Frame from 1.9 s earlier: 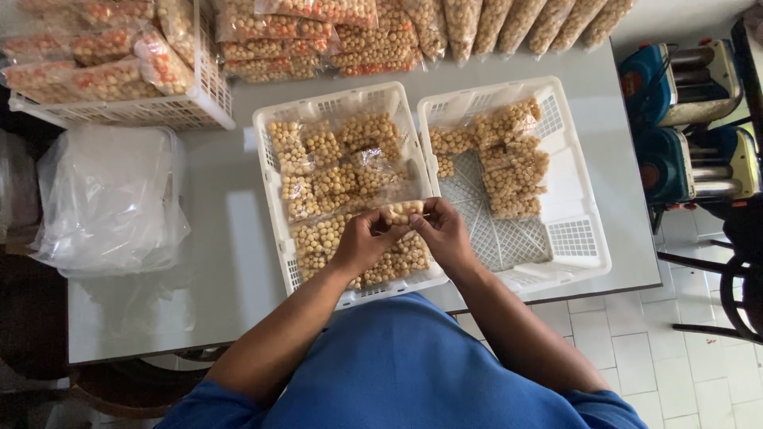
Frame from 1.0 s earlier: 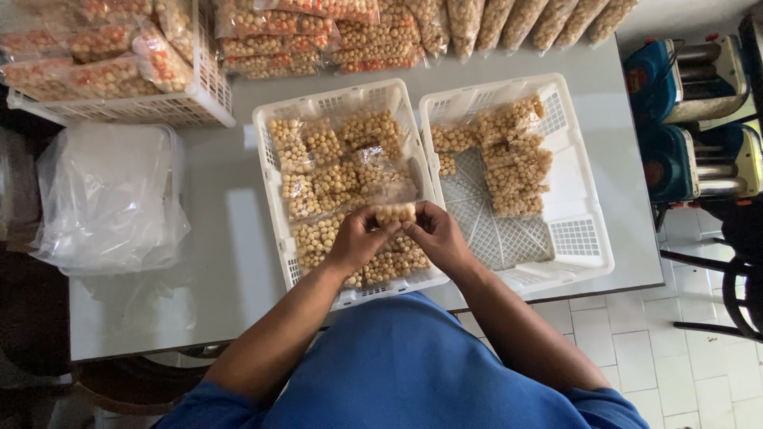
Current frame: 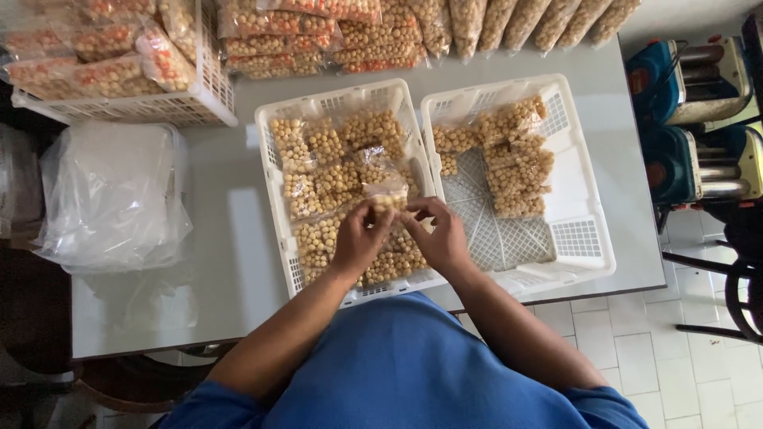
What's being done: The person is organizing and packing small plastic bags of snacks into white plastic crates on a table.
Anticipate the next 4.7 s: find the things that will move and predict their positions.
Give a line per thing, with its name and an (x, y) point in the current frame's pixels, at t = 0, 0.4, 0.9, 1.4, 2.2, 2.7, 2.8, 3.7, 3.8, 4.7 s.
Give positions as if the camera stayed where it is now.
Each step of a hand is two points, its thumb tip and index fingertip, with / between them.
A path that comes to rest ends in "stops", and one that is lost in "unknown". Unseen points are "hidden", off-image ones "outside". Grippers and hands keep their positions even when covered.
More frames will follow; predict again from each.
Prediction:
small clear bag of round snacks: (387, 198) (399, 207) (367, 177) hidden hidden hidden hidden hidden hidden hidden
small clear bag of round snacks: hidden hidden hidden (525, 198) (409, 206) (374, 248) (372, 248) (369, 262) (367, 258) (386, 246)
left hand: (395, 211)/(391, 214) (397, 216)/(385, 200) (361, 181)/(356, 157) (375, 213)/(363, 182) (412, 225)/(407, 213) (376, 255)/(371, 266) (374, 256)/(369, 267) (377, 274)/(367, 288) (379, 273)/(371, 285) (393, 261)/(381, 277)
right hand: (401, 217)/(408, 208) (405, 219)/(410, 207) (468, 195)/(469, 188) (488, 199)/(491, 190) (420, 211)/(420, 212) (371, 260)/(385, 265) (376, 262)/(388, 266) (374, 265)/(383, 266) (360, 269)/(372, 267) (387, 261)/(400, 264)

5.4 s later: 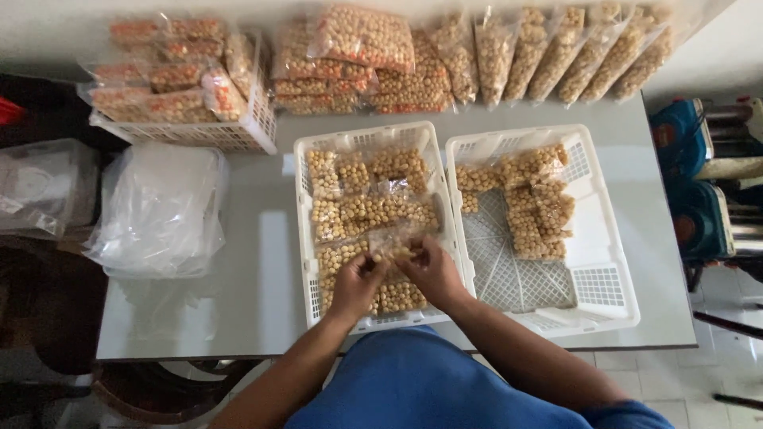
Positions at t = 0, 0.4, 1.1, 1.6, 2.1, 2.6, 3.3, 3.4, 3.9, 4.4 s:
small clear bag of round snacks: (395, 247) (387, 207) (403, 190) hidden hidden hidden hidden hidden hidden hidden
small clear bag of round snacks: hidden hidden hidden hidden hidden (526, 240) (457, 224) (430, 231) (398, 237) (416, 238)
small clear bag of round snacks: hidden hidden hidden (528, 230) (508, 252) stops
left hand: (391, 262)/(387, 271) (384, 217)/(380, 214) (418, 213)/(418, 192) (415, 224)/(411, 201) (395, 253)/(395, 228) (387, 271)/(388, 247) (420, 266)/(414, 248) (420, 261)/(415, 242) (404, 247)/(395, 257) (401, 250)/(387, 233)
right hand: (394, 264)/(407, 252) (397, 212)/(400, 218) (513, 201)/(523, 196) (517, 251)/(533, 246) (534, 247)/(539, 242) (502, 251)/(516, 240) (460, 234)/(462, 224) (438, 242)/(441, 232) (403, 247)/(414, 233) (424, 239)/(426, 246)

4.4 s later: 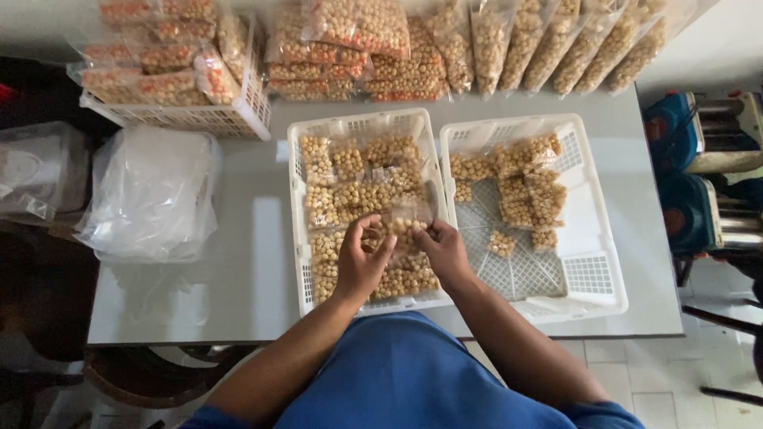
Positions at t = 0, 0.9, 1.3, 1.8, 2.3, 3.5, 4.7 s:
small clear bag of round snacks: (407, 225) (373, 161) stops
small clear bag of round snacks: (501, 243) (503, 242) (493, 246) (475, 199) (418, 216) (402, 215) (401, 219)
left hand: (392, 237)/(378, 220) (379, 183)/(380, 158) (391, 203)/(388, 178) (412, 232)/(412, 222) (421, 222)/(417, 217) (405, 232)/(397, 226) (405, 230)/(403, 218)
right hand: (415, 226)/(417, 233) (490, 250)/(497, 236) (490, 260)/(503, 239) (486, 207)/(480, 198) (410, 229)/(414, 211) (405, 228)/(419, 228) (410, 224)/(409, 214)

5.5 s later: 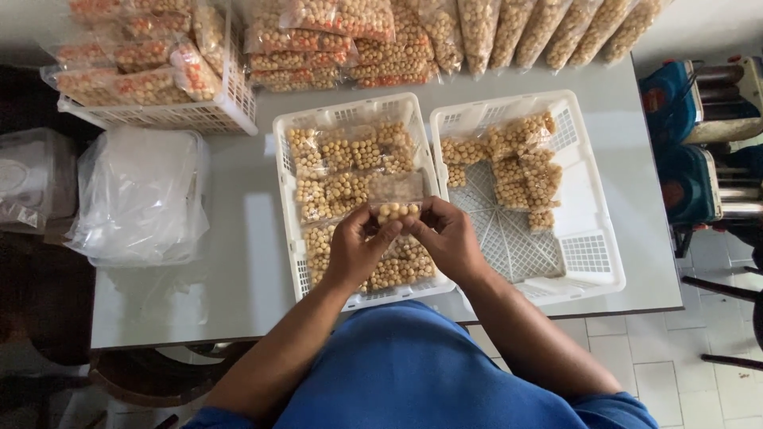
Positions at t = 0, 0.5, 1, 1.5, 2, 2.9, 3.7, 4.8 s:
small clear bag of round snacks: (397, 205) (401, 204) (378, 181) (391, 200) (397, 186) hidden hidden hidden
small clear bag of round snacks: (540, 219) (540, 219) (540, 219) (538, 218) (538, 215) (468, 189) (341, 243) (375, 256)
left hand: (403, 224)/(394, 218) (401, 220)/(391, 216) (379, 193)/(370, 195) (374, 203)/(376, 198) (417, 253)/(420, 230) (412, 241)/(406, 227) (348, 259)/(344, 254) (377, 272)/(375, 265)
right hand: (401, 220)/(406, 215) (405, 223)/(414, 221) (490, 217)/(491, 212) (520, 233)/(533, 224) (519, 235)/(539, 222) (470, 215)/(476, 208) (362, 254)/(372, 252) (392, 265)/(401, 258)

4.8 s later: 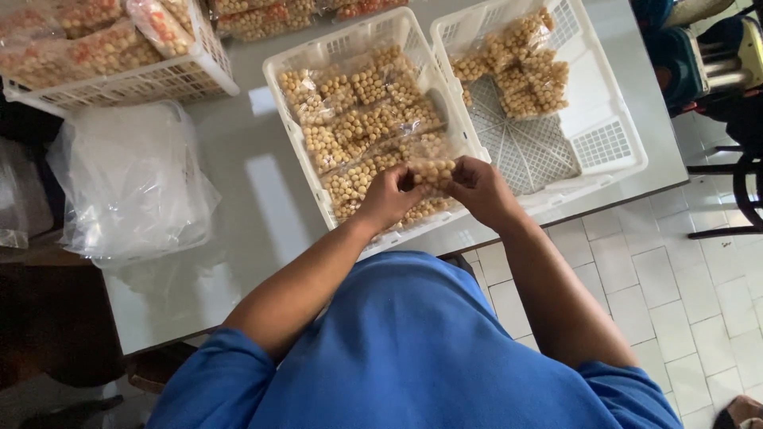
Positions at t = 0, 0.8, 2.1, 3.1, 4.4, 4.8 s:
small clear bag of round snacks: (432, 170) (442, 184) (458, 180) hidden hidden hidden
small clear bag of round snacks: hidden hidden (548, 72) (448, 160) (372, 217) (368, 217)
left hand: (431, 191)/(425, 186) (419, 202)/(422, 186) (434, 186)/(429, 175) (453, 168)/(446, 176) (394, 226)/(387, 225) (409, 210)/(402, 184)
right hand: (440, 183)/(447, 175) (456, 187)/(454, 173) (532, 95)/(534, 86) (450, 166)/(464, 172) (474, 121)/(469, 115) (508, 124)/(506, 114)

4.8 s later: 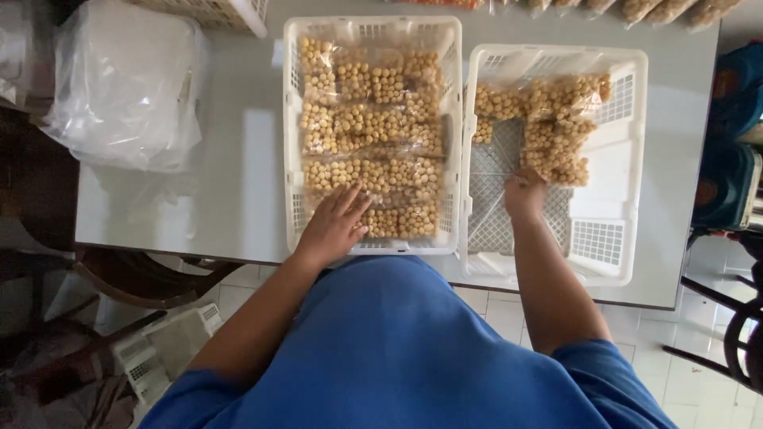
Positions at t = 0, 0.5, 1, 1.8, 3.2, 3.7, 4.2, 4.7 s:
small clear bag of round snacks: (535, 167) (539, 172) (470, 174) (371, 211) (380, 204) (385, 209) (400, 219) (355, 176)
left hand: (367, 228)/(372, 200) (366, 224)/(369, 199) (392, 218)/(393, 194) (376, 222)/(375, 205) (382, 220)/(371, 222) (389, 227)/(374, 226) (393, 228)/(386, 223) (357, 180)/(353, 173)
right hand: (511, 181)/(514, 170) (519, 191)/(536, 169) (479, 177)/(492, 159) (361, 220)/(372, 219) (375, 222)/(389, 225) (378, 223)/(392, 225) (398, 225)/(416, 227) (424, 228)/(429, 214)

